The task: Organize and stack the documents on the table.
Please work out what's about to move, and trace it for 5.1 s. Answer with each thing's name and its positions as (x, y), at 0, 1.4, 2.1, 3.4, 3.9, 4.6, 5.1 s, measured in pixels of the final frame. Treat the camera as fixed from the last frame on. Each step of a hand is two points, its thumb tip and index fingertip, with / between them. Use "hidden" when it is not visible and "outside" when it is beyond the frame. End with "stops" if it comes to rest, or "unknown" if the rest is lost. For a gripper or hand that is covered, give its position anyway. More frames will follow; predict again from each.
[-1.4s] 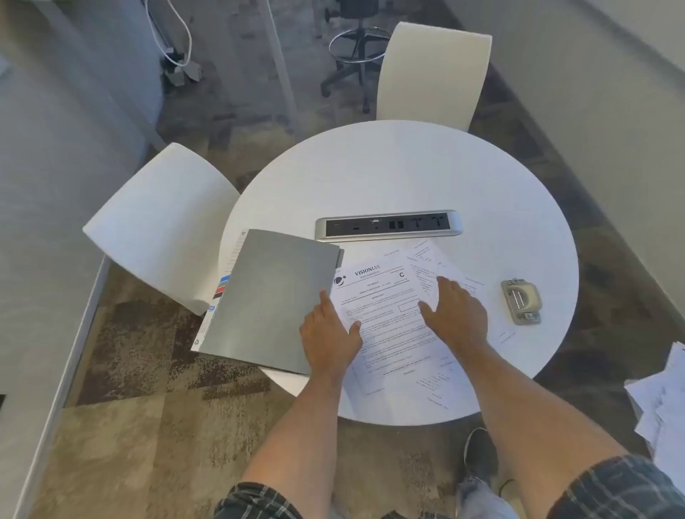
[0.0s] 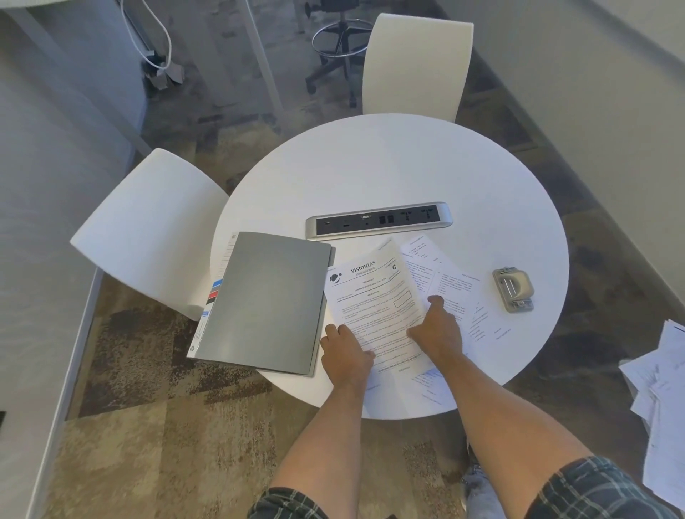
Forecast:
stack of printed white papers: (379, 314) (405, 355) (405, 354) (401, 323) (392, 330) (383, 325) (388, 321)
left hand: (372, 351)/(347, 335) (367, 349)/(354, 343) (368, 349)/(354, 343) (370, 320)/(354, 316) (364, 334)/(359, 323) (355, 331)/(353, 320) (364, 333)/(361, 319)
right hand: (413, 333)/(429, 303) (438, 333)/(484, 311) (445, 334)/(475, 325) (450, 284)/(428, 294) (449, 306)/(451, 296) (473, 319)/(486, 306) (479, 309)/(474, 310)

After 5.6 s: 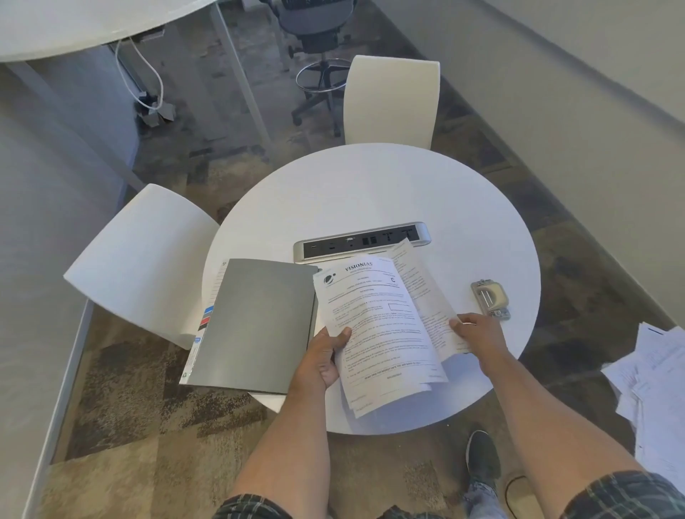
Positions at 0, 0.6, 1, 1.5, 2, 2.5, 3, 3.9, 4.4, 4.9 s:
stack of printed white papers: (377, 327) (388, 309) (380, 323) (389, 324) (379, 289) (379, 301) (383, 302) (378, 295) (398, 299) (396, 318)
left hand: (354, 335)/(356, 324) (361, 328)/(361, 316) (348, 333)/(346, 327) (359, 329)/(355, 317) (363, 308)/(357, 291) (361, 319)/(349, 293) (359, 323)/(354, 311) (395, 305)/(401, 298) (387, 302)/(375, 283) (360, 324)/(359, 329)
right hand: (454, 323)/(452, 324) (443, 335)/(435, 340) (429, 338)/(426, 334) (428, 307)/(417, 312) (410, 313)/(406, 292) (405, 317)/(404, 293) (408, 317)/(406, 302) (379, 287)/(377, 281) (410, 291)/(398, 286) (428, 306)/(418, 297)

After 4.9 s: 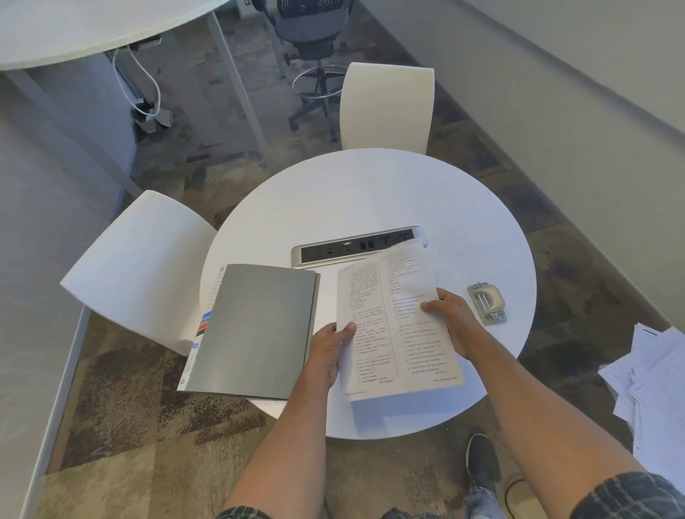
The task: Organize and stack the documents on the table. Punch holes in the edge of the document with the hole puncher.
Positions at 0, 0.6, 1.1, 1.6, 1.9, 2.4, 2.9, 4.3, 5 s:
stack of printed white papers: (394, 322) (393, 338) stops
metal hole puncher: (487, 303) (487, 303) (487, 303) (487, 303) (487, 303) (487, 303) (487, 303) (487, 301) (454, 317)
left hand: (358, 329)/(357, 333) (349, 346)/(351, 342) (351, 343)/(349, 342) (344, 349)/(349, 344) (346, 350)/(346, 343) (347, 349)/(348, 347) (350, 345)/(346, 343) (420, 358)/(413, 327) (423, 360)/(414, 326)
right hand: (425, 310)/(415, 301) (424, 322)/(426, 313) (428, 320)/(433, 319) (441, 330)/(436, 322) (440, 338)/(437, 336) (433, 337)/(436, 321) (431, 339)/(431, 333) (493, 302)/(495, 296) (465, 314)/(465, 308)

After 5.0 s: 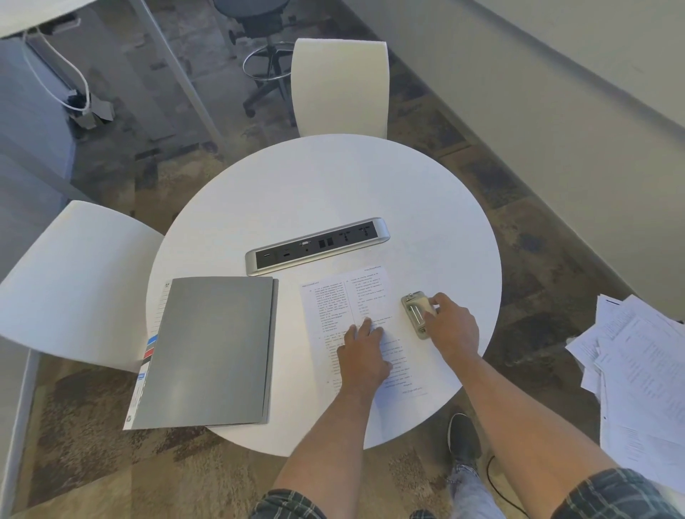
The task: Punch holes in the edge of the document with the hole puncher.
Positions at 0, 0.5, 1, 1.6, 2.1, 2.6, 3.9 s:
left hand: (390, 364)/(380, 327) (393, 362)/(380, 327) (345, 369)/(317, 359) (346, 380)/(319, 362) (335, 352)/(307, 355) (328, 342)/(325, 369) (330, 353)/(325, 345)
right hand: (430, 311)/(431, 303) (421, 315)/(426, 301) (387, 354)/(420, 335) (388, 361)/(406, 351) (377, 344)/(385, 341) (383, 342)/(379, 333) (426, 312)/(433, 301)

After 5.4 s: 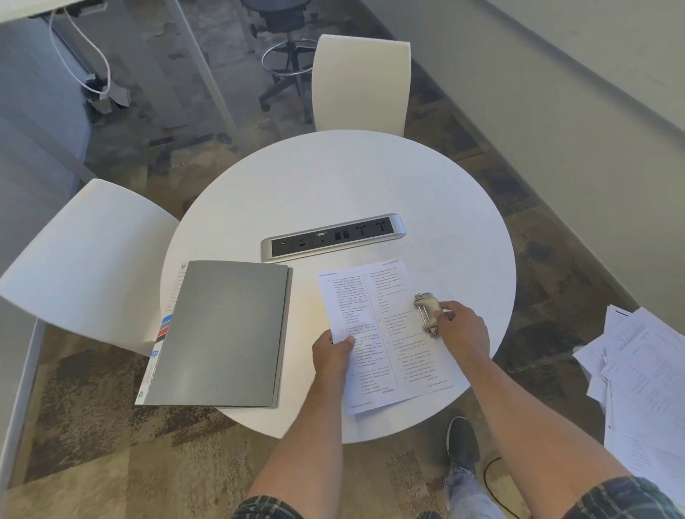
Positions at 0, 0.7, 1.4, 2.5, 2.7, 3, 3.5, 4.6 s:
stack of printed white papers: (382, 332) (382, 328) (383, 327) (382, 329) (379, 331) (380, 330) (396, 329) (436, 314)
metal hole puncher: (430, 315) (427, 318) (427, 317) (433, 317) (447, 311) (467, 301) stops
left hand: (352, 341)/(350, 334) (350, 334)/(350, 331) (349, 341)/(349, 341) (351, 339)/(346, 340) (351, 340)/(344, 341) (351, 340)/(345, 340) (363, 333)/(359, 337) (330, 348)/(330, 354)
right hand: (440, 312)/(441, 303) (434, 310)/(436, 321) (428, 310)/(449, 325) (438, 311)/(445, 321) (456, 303)/(463, 314) (478, 291)/(486, 302) (379, 322)/(381, 320) (469, 306)/(466, 301)

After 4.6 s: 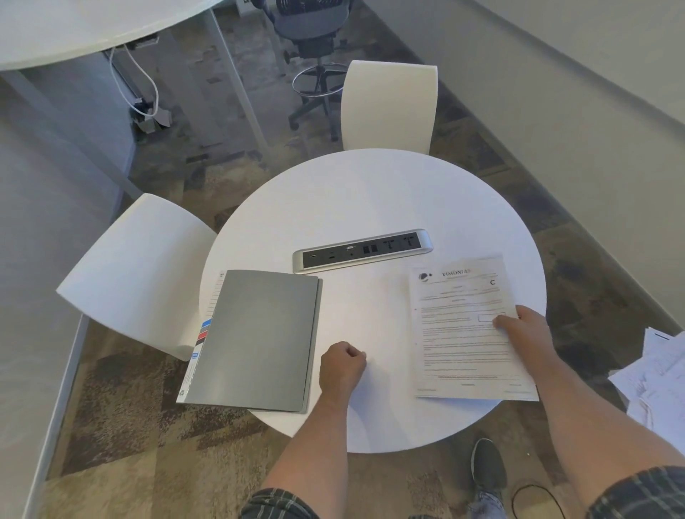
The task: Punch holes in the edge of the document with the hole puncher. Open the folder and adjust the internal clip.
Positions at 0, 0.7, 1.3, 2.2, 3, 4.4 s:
stack of printed white papers: (468, 326) (440, 331) (416, 344) stops
gray folder: (254, 338) (254, 338) (254, 338) (275, 339) (335, 340) (323, 334)
left hand: (359, 357)/(359, 363) (350, 366)/(346, 357) (292, 364)/(251, 339) (319, 388)/(288, 352) (359, 409)/(351, 363) (325, 367)/(317, 340)
right hand: (498, 321)/(495, 317) (479, 334)/(497, 315) (315, 411)/(295, 365) (322, 410)/(311, 368) (390, 409)/(376, 366) (363, 379)/(356, 354)

